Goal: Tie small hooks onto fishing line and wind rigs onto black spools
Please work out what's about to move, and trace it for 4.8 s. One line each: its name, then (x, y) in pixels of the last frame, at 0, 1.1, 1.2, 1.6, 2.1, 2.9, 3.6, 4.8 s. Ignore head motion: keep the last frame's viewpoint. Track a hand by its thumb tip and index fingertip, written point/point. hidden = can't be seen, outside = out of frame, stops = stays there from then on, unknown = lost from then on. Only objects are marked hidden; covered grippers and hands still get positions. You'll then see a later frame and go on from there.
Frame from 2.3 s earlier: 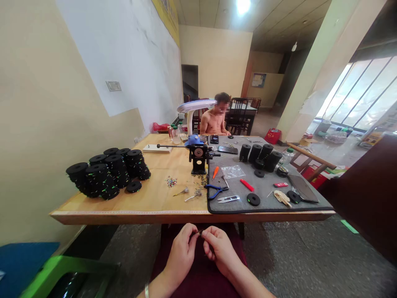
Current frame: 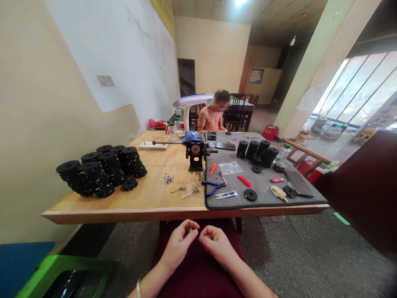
stopper bundle with white stem: (193, 191) (193, 191) (193, 191) (193, 191) (193, 191) (193, 191) (196, 191) (202, 232)
wire loop bundle with dark stem: (188, 232) hidden hidden hidden hidden (160, 190) stops
left hand: (199, 230)/(199, 229) (189, 228)/(190, 229) (192, 228)/(192, 229) (200, 222)/(196, 227) (191, 217)/(191, 222) (157, 191)/(160, 189) (192, 195)/(196, 190) (205, 231)/(199, 235)
right hand: (199, 237)/(202, 240) (208, 228)/(212, 234) (209, 228)/(211, 235) (205, 233)/(205, 234) (196, 228)/(201, 232) (204, 226)/(208, 232) stops

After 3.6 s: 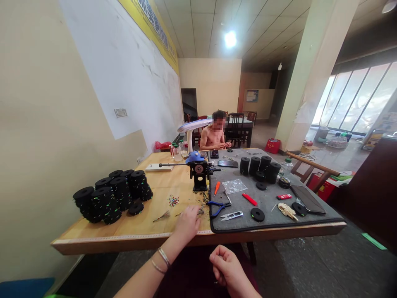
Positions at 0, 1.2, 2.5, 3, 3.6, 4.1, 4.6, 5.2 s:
stopper bundle with white stem: (200, 212) (208, 258) (201, 256) (200, 256) (200, 255) (203, 254) stops
left hand: (197, 217)/(200, 211) (211, 257)/(205, 262) (206, 252)/(204, 258) (207, 253)/(203, 259) (208, 251)/(204, 258) (210, 256)/(208, 260) stops
right hand: (209, 252)/(214, 260) (208, 249)/(213, 257) (211, 251)/(216, 262) (213, 252)/(217, 262) (212, 254)/(214, 264) (210, 256)/(212, 254) (208, 256)/(210, 257) (209, 253)/(210, 252)

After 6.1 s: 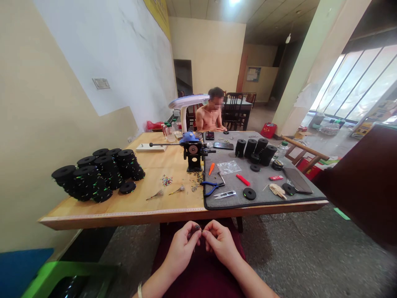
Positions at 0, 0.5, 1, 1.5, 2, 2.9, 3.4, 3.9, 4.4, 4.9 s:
stopper bundle with white stem: (196, 229) (194, 232) (193, 229) (183, 222) (192, 234) (194, 230) (199, 233) (199, 234) (199, 233) (197, 231)
left hand: (203, 230)/(201, 234) (203, 231)/(201, 235) (201, 227)/(201, 231) (187, 219)/(190, 220) (204, 228)/(203, 232) (199, 228)/(202, 219) (204, 229)/(198, 233) (205, 231)/(200, 234) (205, 230)/(203, 233) (202, 228)/(199, 232)

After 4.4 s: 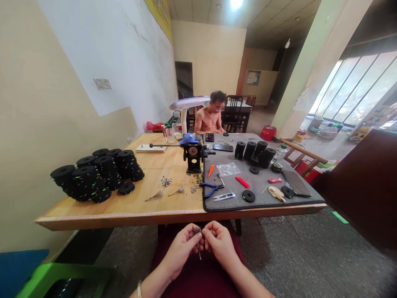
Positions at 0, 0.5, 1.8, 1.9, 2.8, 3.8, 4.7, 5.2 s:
stopper bundle with white stem: (198, 235) (196, 233) (196, 232) (196, 232) (195, 237) (189, 230) (186, 233) (189, 224)
left hand: (204, 232)/(202, 236) (201, 230)/(198, 234) (201, 231)/(200, 237) (202, 232)/(200, 238) (206, 240)/(199, 238) (199, 229)/(199, 231) (203, 228)/(200, 235) (203, 224)/(200, 231)
right hand: (202, 228)/(206, 234) (201, 232)/(206, 237) (201, 228)/(205, 235) (201, 228)/(205, 234) (207, 225)/(211, 233) (202, 241)/(204, 243) (201, 234)/(206, 239) (203, 222)/(200, 226)

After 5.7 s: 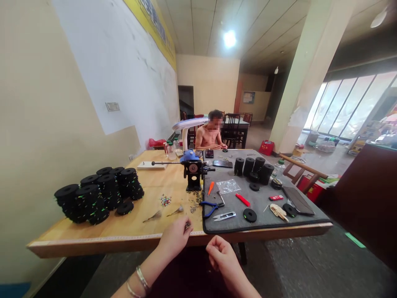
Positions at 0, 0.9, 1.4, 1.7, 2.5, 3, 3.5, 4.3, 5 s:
stopper bundle with white stem: (187, 225) hidden hidden (184, 212) stops
left hand: (190, 227)/(191, 228) (200, 197)/(199, 192) (203, 195)/(202, 191) (199, 199)/(199, 199) (190, 257)/(190, 253) stops
right hand: (206, 243)/(211, 250) (209, 247)/(213, 254) (208, 249)/(214, 256) (211, 249)/(215, 258) (197, 258)/(201, 267) (194, 261)/(198, 268) (194, 262)/(197, 268) (193, 261)/(198, 268) (192, 255)/(197, 266)

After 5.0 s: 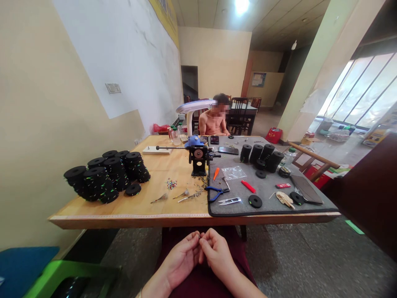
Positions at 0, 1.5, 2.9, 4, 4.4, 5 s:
stopper bundle with white stem: (188, 197) (188, 197) (188, 197) (184, 201) (199, 232) (202, 239)
left hand: (199, 237)/(198, 235) (191, 216)/(188, 216) (190, 206)/(192, 209) (189, 204)/(188, 203) (202, 230)/(198, 232) (206, 236)/(201, 242)
right hand: (199, 237)/(203, 245) (208, 236)/(210, 240) (202, 231)/(207, 235) (211, 224)/(212, 231) (209, 225)/(210, 233) (203, 230)/(207, 237)

